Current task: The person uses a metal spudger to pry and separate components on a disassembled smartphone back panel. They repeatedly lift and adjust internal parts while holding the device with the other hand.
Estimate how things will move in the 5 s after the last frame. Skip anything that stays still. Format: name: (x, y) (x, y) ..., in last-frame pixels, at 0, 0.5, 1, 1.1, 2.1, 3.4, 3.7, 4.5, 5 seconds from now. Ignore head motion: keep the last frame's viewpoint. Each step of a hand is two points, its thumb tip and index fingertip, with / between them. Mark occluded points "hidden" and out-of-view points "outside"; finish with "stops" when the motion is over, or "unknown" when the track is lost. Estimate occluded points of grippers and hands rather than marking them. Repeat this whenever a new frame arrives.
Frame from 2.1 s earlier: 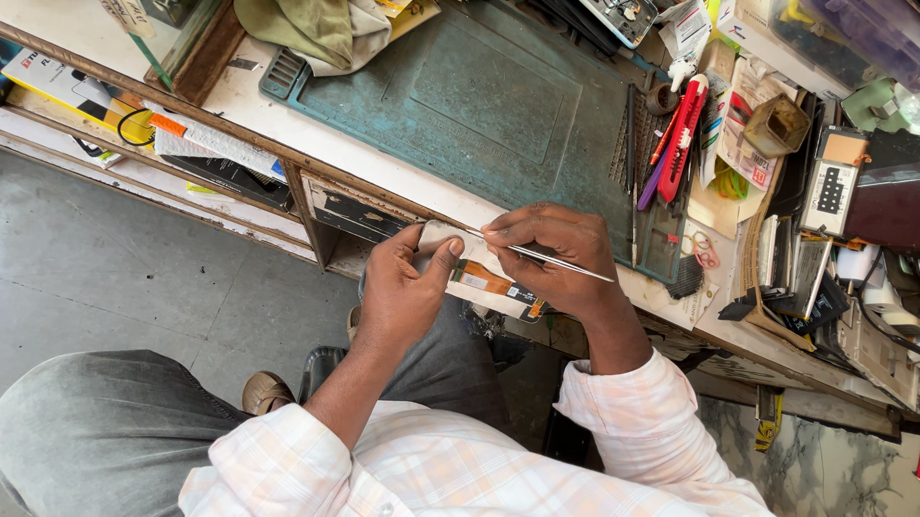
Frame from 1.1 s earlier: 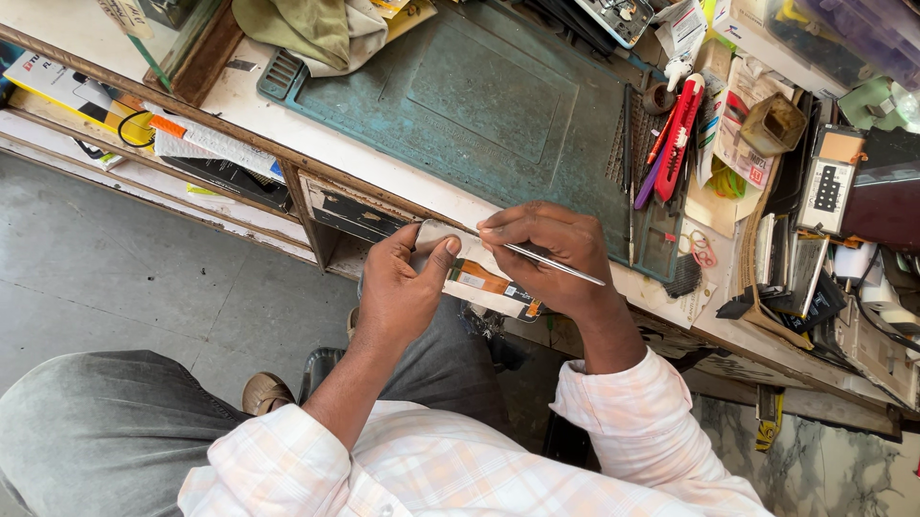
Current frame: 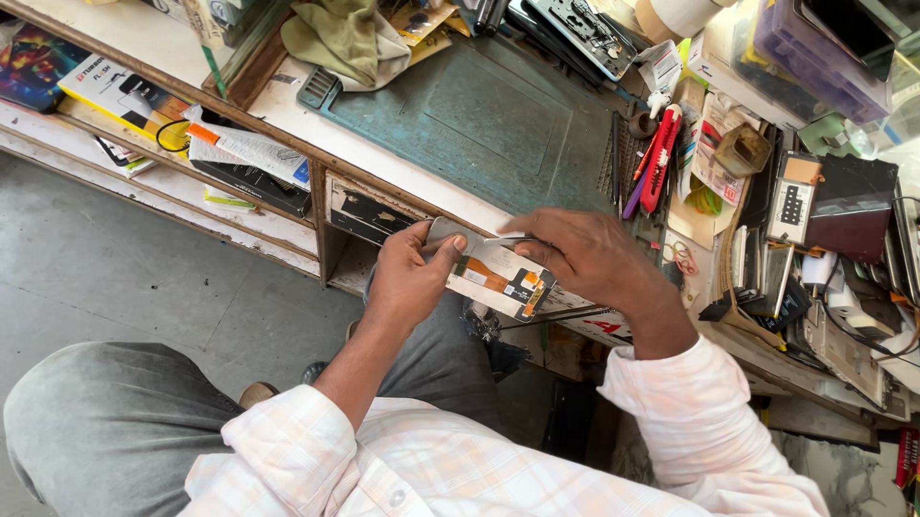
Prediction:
smartphone display panel with orange flex cable: (489, 270) (489, 270) (486, 266) (487, 266) (486, 271) (491, 269) (491, 268) (492, 269) (466, 292)
metal tweezers: (526, 237) (502, 232) (509, 226) (503, 221) (471, 182) (487, 182) (498, 196) (502, 187) (480, 205)
left hand: (463, 240)/(463, 232) (467, 241)/(464, 235) (464, 239)/(462, 236) (467, 238)/(466, 233) (462, 242)/(461, 233) (472, 234)/(469, 230) (469, 233)/(467, 229) (470, 237)/(470, 233) (441, 263)/(441, 260)
right hand: (516, 254)/(516, 232) (500, 230)/(512, 222) (504, 231)/(515, 220) (496, 224)/(506, 213) (455, 194)/(463, 188) (482, 201)/(476, 191) (491, 213)/(491, 202) (472, 218)/(474, 188) (450, 211)/(462, 199)

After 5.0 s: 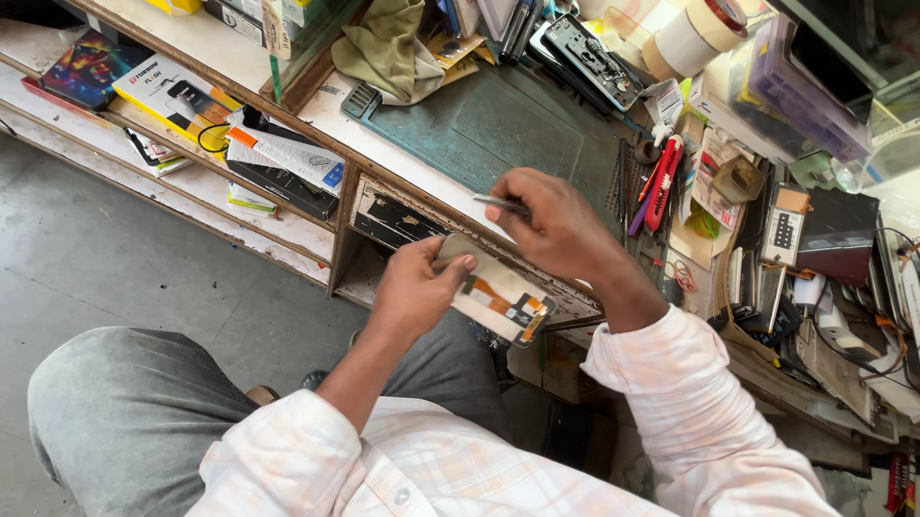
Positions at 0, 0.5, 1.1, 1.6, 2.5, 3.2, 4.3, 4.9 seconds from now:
smartphone display panel with orange flex cable: (492, 290) (382, 329) (323, 374) (344, 361) (351, 363) (350, 345) (366, 339) (403, 367)
metal tweezers: (512, 207) (449, 301) (437, 331) (442, 367) (450, 382) (457, 361) (475, 355) (489, 327)
left hand: (471, 262)/(470, 260) (355, 298)/(358, 292) (273, 349)/(284, 343) (296, 337)/(306, 330) (293, 346)/(281, 299) (288, 332)/(311, 318) (277, 328)/(320, 325) (353, 388)/(377, 378)
right hand: (486, 211)/(495, 202) (412, 306)/(424, 307) (405, 339)/(406, 327) (406, 370)/(405, 354) (415, 381)/(411, 362) (411, 364)/(409, 330) (438, 339)/(424, 312) (439, 337)/(440, 301)

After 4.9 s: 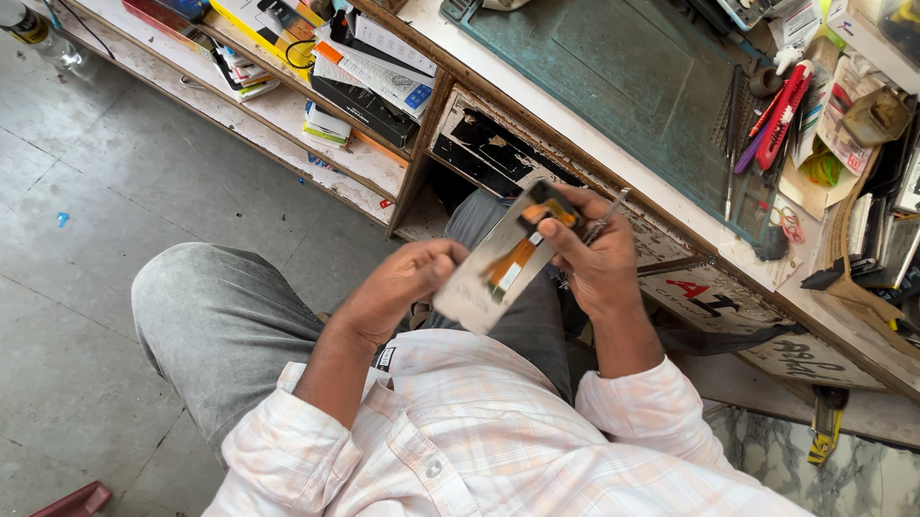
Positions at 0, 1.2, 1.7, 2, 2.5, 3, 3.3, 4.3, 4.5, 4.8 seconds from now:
smartphone display panel with orange flex cable: (506, 257) (448, 229) (497, 261) (481, 255) (496, 261) (479, 252) (485, 250) (444, 212) (447, 208) (465, 196)
metal tweezers: (601, 221) (543, 237) hidden hidden hidden hidden hidden (540, 246) (538, 244) (561, 238)
left hand: (461, 268)/(476, 269) (472, 248)/(472, 240) (497, 287)/(492, 272) (485, 279)/(480, 266) (490, 286)/(484, 273) (488, 279)/(478, 264) (493, 278)/(480, 267) (471, 232)/(465, 212) (469, 227)/(463, 215) (472, 206)/(477, 208)
right hand: (547, 228)/(547, 195) (505, 248)/(506, 218) (492, 273)/(503, 211) (494, 274)/(518, 189) (488, 272)/(502, 212) (500, 271)/(535, 180) (503, 272)/(532, 189) (512, 246)/(500, 222) (505, 255)/(495, 240) (520, 247)/(515, 240)

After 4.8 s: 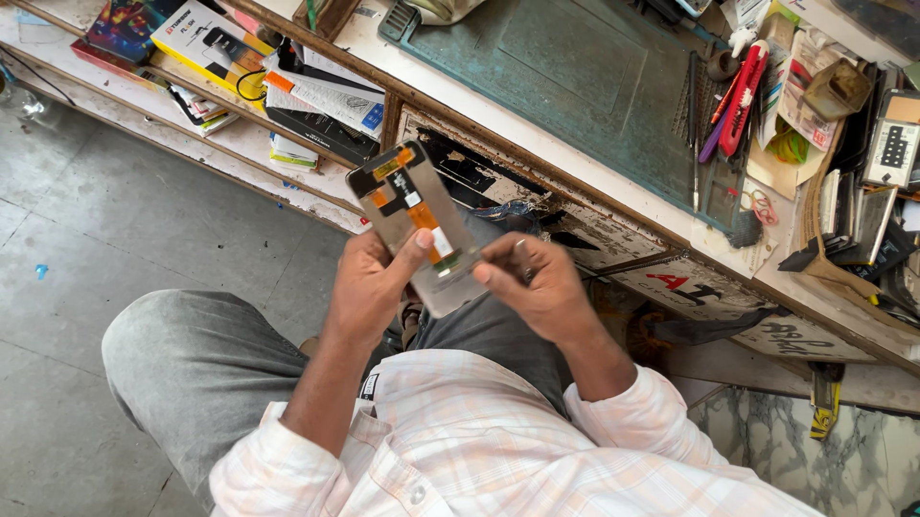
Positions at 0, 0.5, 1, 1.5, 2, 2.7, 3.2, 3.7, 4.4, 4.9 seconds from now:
smartphone display panel with orange flex cable: (420, 228) (504, 175) (524, 134) (529, 104) (533, 96) (538, 95) (533, 113) stops
metal tweezers: (523, 260) (616, 178) (616, 143) (627, 110) (681, 93) (642, 116) (646, 121) (645, 123) (638, 123) (657, 106)
left hand: (425, 240)/(434, 237) (457, 154)/(461, 156) (522, 121)/(478, 131) (527, 83)/(499, 93) (524, 93)/(491, 102) (537, 112)/(471, 35) (529, 146)/(565, 117) (530, 144)/(563, 117) (525, 147)/(556, 119) (536, 143)/(556, 114)
right hand: (482, 274)/(478, 266) (574, 183)/(567, 174) (582, 143)/(584, 132) (602, 102)/(603, 81) (687, 69)/(632, 85) (592, 109)/(606, 98) (594, 115)/(609, 102) (593, 116)/(606, 104) (582, 127)/(600, 101) (609, 95)/(609, 65)

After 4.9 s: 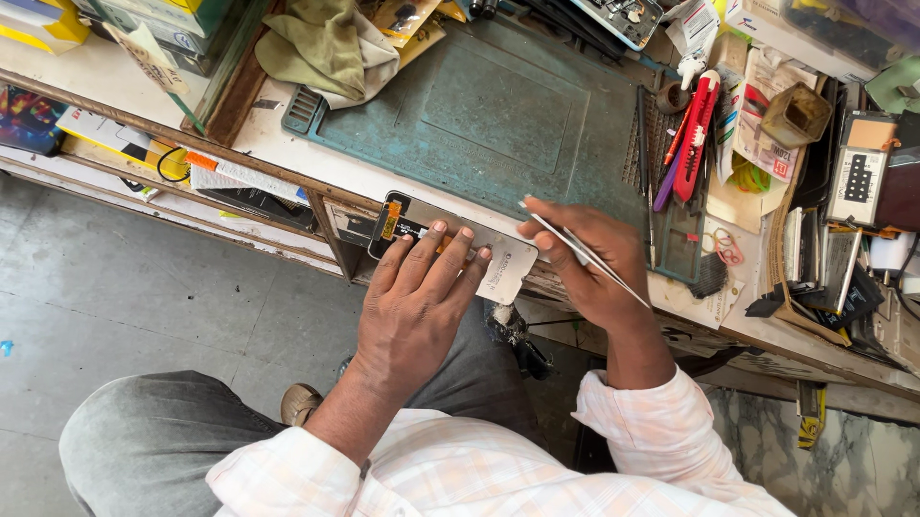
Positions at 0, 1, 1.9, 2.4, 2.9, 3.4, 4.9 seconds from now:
metal tweezers: (586, 254) (552, 235) (549, 235) (547, 239) (543, 241) (545, 242) (548, 235)
right hand: (533, 240)/(529, 206) (496, 228)/(506, 219) (494, 232)/(503, 223) (493, 230)/(502, 224) (490, 230)/(499, 225) (491, 231)/(500, 225) (499, 230)/(506, 214)

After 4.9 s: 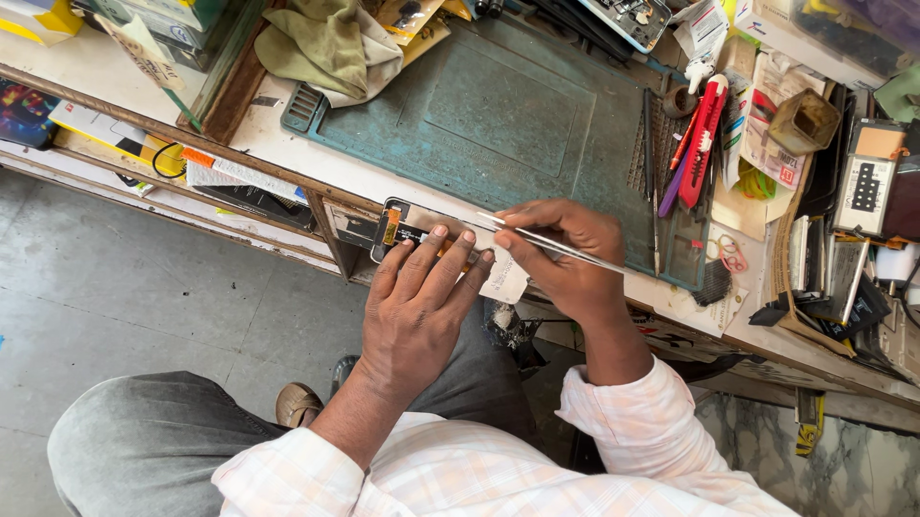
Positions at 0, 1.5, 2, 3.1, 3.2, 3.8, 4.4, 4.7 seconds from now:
smartphone display panel with orange flex cable: (451, 250) (457, 249) (455, 252) (454, 256) (455, 257) (452, 266) (443, 267) (454, 267)
metal tweezers: (553, 244) (585, 257) (588, 264) (585, 261) (578, 261) (624, 260) (594, 267) (612, 251)
left hand: (464, 286)/(486, 254) (466, 280)/(502, 249) (462, 282)/(498, 251) (455, 285)/(497, 254) (455, 285)/(497, 253) (454, 300)/(493, 260) (459, 304)/(490, 259) (470, 305)/(502, 252)
right hand: (503, 238)/(511, 221) (534, 253)/(539, 244) (532, 256)/(543, 247) (525, 253)/(536, 250) (521, 255)/(531, 249) (553, 262)/(565, 249) (545, 266)/(554, 254) (559, 256)/(564, 246)

